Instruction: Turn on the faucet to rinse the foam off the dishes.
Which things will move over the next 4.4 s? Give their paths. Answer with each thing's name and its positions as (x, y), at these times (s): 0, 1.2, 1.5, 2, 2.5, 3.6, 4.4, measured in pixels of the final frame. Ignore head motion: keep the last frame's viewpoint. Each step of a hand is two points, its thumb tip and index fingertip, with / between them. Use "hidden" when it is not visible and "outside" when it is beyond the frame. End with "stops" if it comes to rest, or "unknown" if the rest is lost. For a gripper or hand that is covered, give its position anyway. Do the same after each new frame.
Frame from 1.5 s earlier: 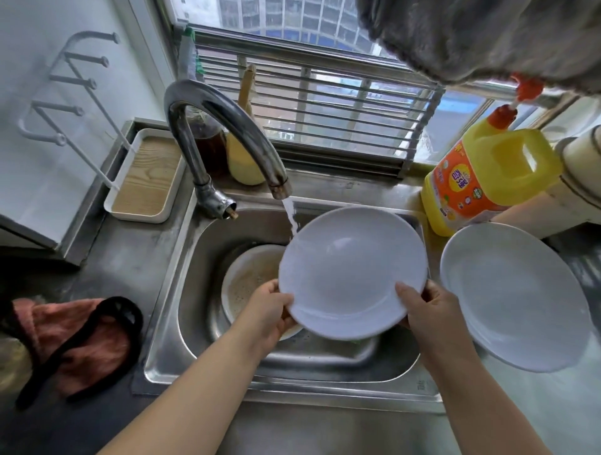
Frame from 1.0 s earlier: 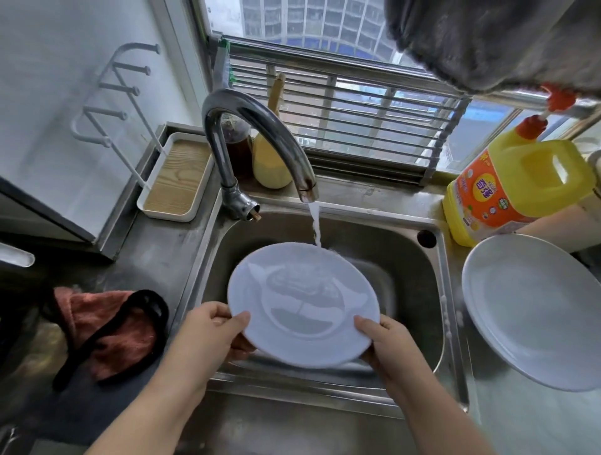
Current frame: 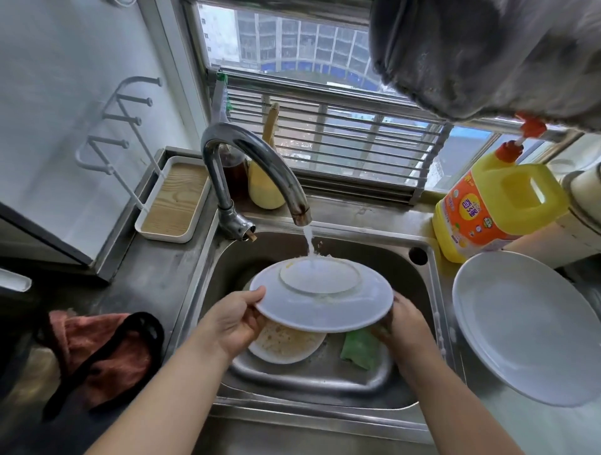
white round plate: (321, 293) (323, 285) (319, 283) (317, 295) (315, 292) (326, 295) (336, 280)
left hand: (269, 291)/(281, 291) (287, 295)/(295, 289) (282, 292)/(291, 283) (275, 293)/(284, 289) (287, 296)/(295, 289) (284, 296)/(295, 292) (286, 262)/(301, 254)
right hand: (379, 303)/(368, 289) (335, 305)/(334, 290) (344, 296)/(340, 285) (347, 292)/(341, 294) (333, 307)/(332, 296) (335, 304)/(330, 294) (389, 300)/(379, 287)

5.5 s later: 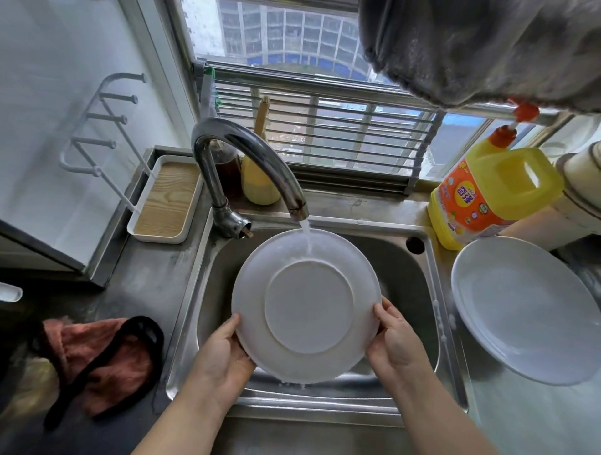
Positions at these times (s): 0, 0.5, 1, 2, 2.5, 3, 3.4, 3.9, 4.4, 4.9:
white round plate: (306, 306) (351, 297) (293, 276) (321, 291) (335, 286) (304, 260) (261, 296) (339, 313) (361, 259) (286, 293)
left hand: (244, 311)/(261, 305) (303, 293)/(311, 292) (241, 288)/(247, 274) (302, 328)/(305, 331) (276, 297)/(279, 293) (238, 268)/(243, 262) (196, 276)/(201, 272) (267, 327)/(274, 331) (296, 279)/(300, 263) (227, 283)/(241, 273)
right hand: (372, 301)/(361, 290) (410, 298)/(401, 289) (352, 278)/(342, 271) (376, 289)/(354, 294) (379, 309)/(385, 298) (349, 293)/(347, 281) (318, 319)/(311, 313) (413, 296)/(405, 300) (434, 285)/(439, 267) (349, 310)/(339, 314)

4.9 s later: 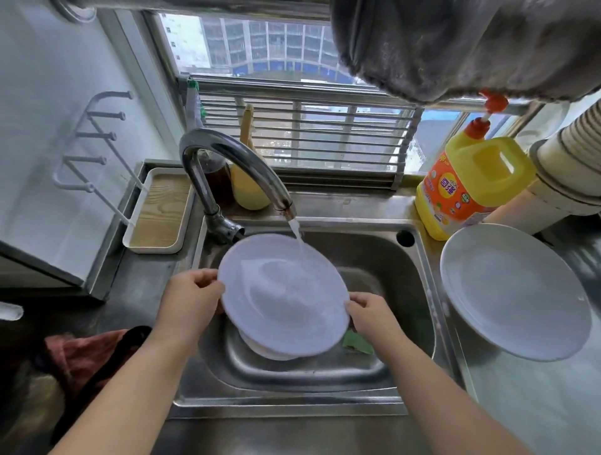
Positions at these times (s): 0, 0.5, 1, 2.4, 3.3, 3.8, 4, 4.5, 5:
white round plate: (284, 295) (347, 315) (418, 309) (515, 291) stops
white round plate: (266, 352) (266, 352) (266, 352) (266, 352) (280, 308) (304, 304) (322, 290) (345, 260) (304, 257)
left hand: (223, 286)/(236, 276) (300, 364)/(304, 369) (347, 306)/(358, 309) (295, 320)/(299, 317) (245, 339)/(235, 330) (260, 324)/(263, 323) (276, 316)/(278, 315) (290, 298)/(296, 294) (258, 274)/(266, 274)
right hand: (344, 305)/(335, 310) (401, 265)/(400, 265) (538, 318)/(510, 302) (362, 301)/(356, 290) (319, 324)/(316, 332) (350, 311)/(340, 316) (370, 300)/(363, 305) (389, 288)/(383, 282) (336, 299)/(327, 299)

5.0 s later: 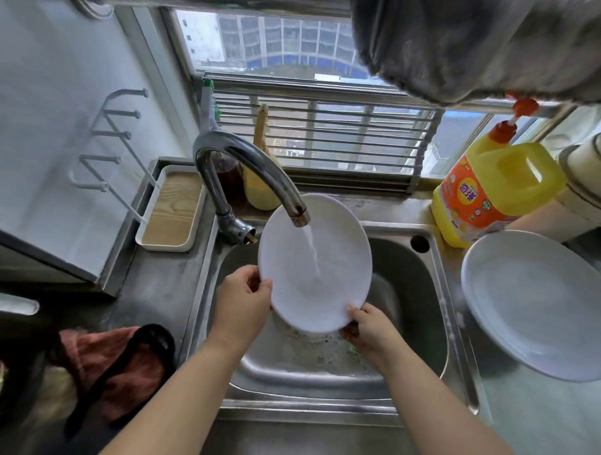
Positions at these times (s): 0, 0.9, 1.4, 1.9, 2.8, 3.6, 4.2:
white round plate: (316, 264) (325, 308) (329, 300) (322, 302) (320, 296) (315, 289) (330, 291)
left hand: (269, 278)/(276, 279) (279, 322)/(282, 308) (294, 326)/(289, 302) (276, 314)/(278, 298) (289, 322)/(289, 303) (288, 310)/(279, 288) (288, 314)/(288, 296)
right hand: (346, 305)/(337, 304) (367, 327)/(358, 320) (338, 337)/(337, 325) (357, 328)/(353, 320) (345, 326)/(342, 319) (335, 326)/(334, 307) (362, 316)/(361, 305)

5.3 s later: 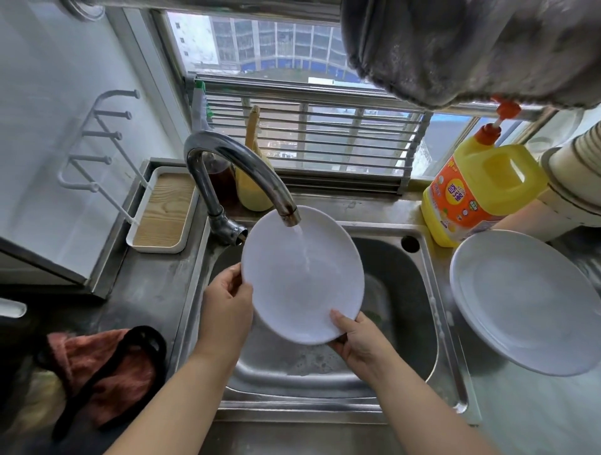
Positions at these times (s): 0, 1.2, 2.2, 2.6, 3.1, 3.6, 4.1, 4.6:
white round plate: (303, 275) (323, 298) (301, 282) (313, 293) (326, 288) (351, 264) (352, 283) (335, 304)
left hand: (252, 281)/(257, 258) (283, 302)/(293, 300) (263, 303)/(264, 288) (266, 288)/(276, 282) (274, 288)/(283, 282) (289, 271)/(302, 258) (287, 281)/(301, 272) (278, 311)/(291, 307)
right hand: (328, 310)/(324, 301) (367, 334)/(352, 292) (353, 301)/(336, 296) (372, 291)/(350, 290) (388, 288)/(373, 286) (412, 275)/(407, 264) (413, 293)/(403, 283) (400, 297)/(384, 293)

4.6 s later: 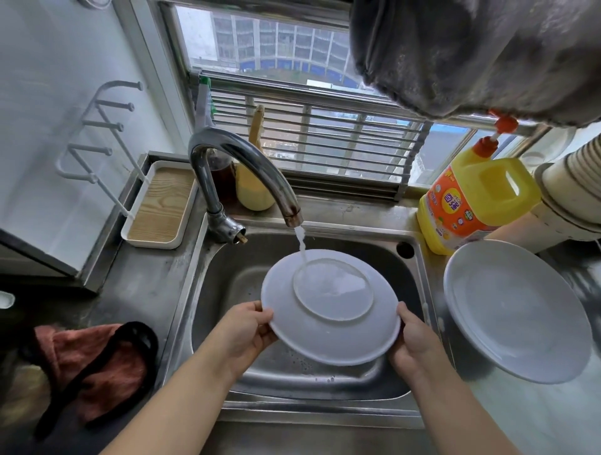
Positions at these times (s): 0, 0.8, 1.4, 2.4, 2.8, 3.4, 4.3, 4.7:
white round plate: (331, 307) (295, 284) (309, 309) (315, 289) (295, 287) (267, 302) (346, 280) (321, 293)
left hand: (274, 311)/(287, 308) (270, 320)/(274, 305) (249, 280)/(265, 282) (256, 289)/(265, 283) (255, 346)/(259, 304) (233, 361)/(234, 305) (292, 294)/(292, 276) (272, 268)/(294, 292)
right hand: (395, 302)/(378, 298) (350, 295)/(338, 290) (374, 291)/(358, 290) (380, 285)/(364, 281) (363, 286)/(349, 276) (324, 302)/(310, 304) (389, 280)/(392, 266) (327, 323)/(313, 304)

